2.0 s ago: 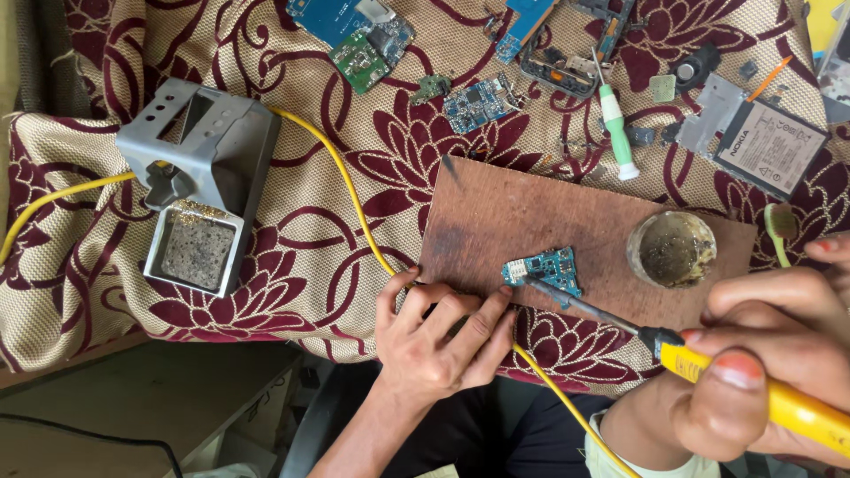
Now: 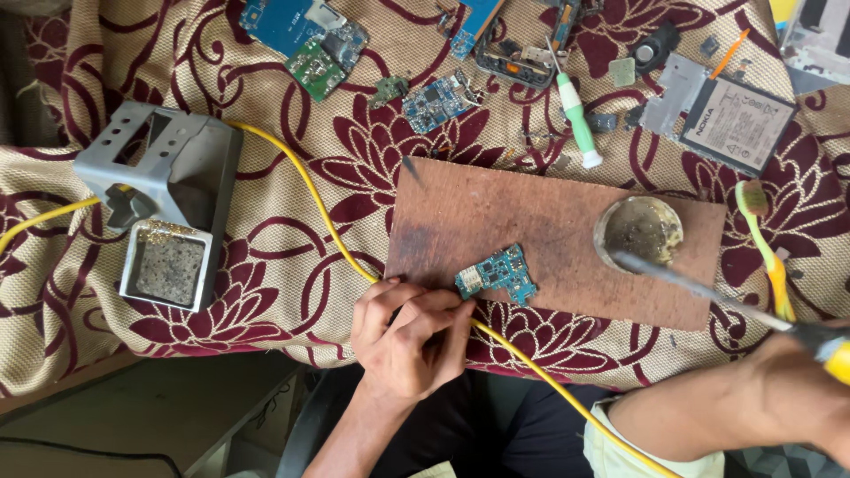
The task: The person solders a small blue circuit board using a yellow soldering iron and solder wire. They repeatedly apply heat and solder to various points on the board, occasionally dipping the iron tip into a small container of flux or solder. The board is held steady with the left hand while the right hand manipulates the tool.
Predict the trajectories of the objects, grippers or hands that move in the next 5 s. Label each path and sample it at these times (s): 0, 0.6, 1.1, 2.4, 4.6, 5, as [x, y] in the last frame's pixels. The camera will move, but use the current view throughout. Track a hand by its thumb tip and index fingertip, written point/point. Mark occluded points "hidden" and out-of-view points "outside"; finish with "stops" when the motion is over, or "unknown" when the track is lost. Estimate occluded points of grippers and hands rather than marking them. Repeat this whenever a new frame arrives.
yellow soldering iron: hidden [675, 372] [668, 360] [668, 356] hidden hidden
left hand: [469, 297]/[441, 310] [463, 292]/[430, 311] [467, 294]/[438, 297] [469, 295]/[442, 296] [462, 294]/[440, 292] [462, 293]/[438, 290]

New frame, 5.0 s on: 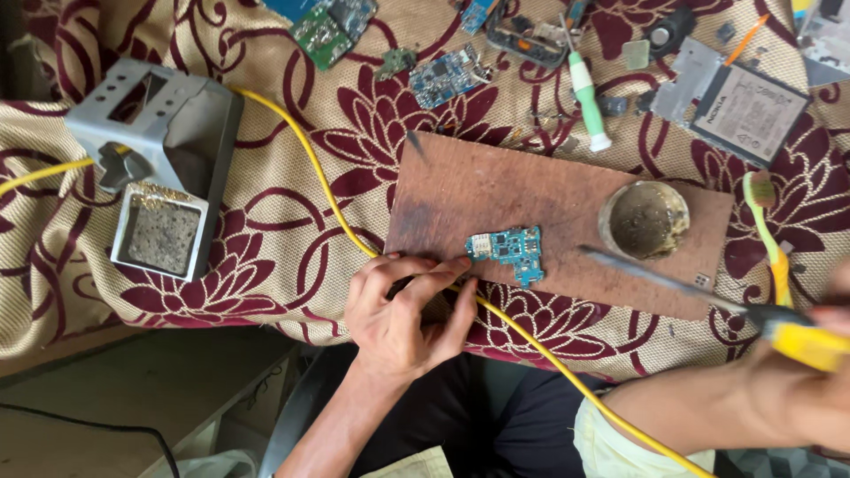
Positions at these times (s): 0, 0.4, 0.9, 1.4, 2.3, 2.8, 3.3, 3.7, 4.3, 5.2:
yellow soldering iron: hidden [692, 332] [700, 335] [699, 336] [723, 323] [847, 289] [685, 385] [730, 408] [690, 308] [691, 337]

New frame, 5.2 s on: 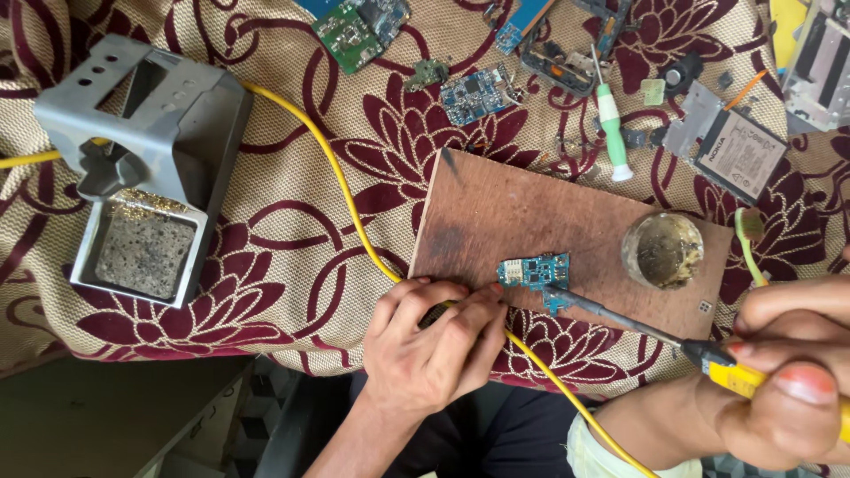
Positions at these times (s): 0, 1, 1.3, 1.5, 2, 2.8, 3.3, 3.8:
yellow soldering iron: [730, 374] [704, 433] outside outside [67, 379] [95, 298] stops
small blue circuit board with SIM slot: [538, 274] [425, 281] [425, 281] [425, 281] [425, 281] [425, 281] [425, 281] [581, 263]
yellow-green toothbrush: [757, 272] [757, 272] [757, 272] [757, 272] [757, 272] [757, 272] [803, 323] [811, 326]
left hand: [497, 301]/[488, 299] [423, 323]/[401, 326] [337, 314]/[304, 310] [321, 331]/[283, 319] outside outside [531, 408]/[511, 354] [567, 317]/[559, 222]
right hand: [786, 377]/[745, 350] [699, 455]/[732, 411] outside outside [82, 402]/outside outside [786, 362]/[814, 345] [789, 361]/[780, 333]

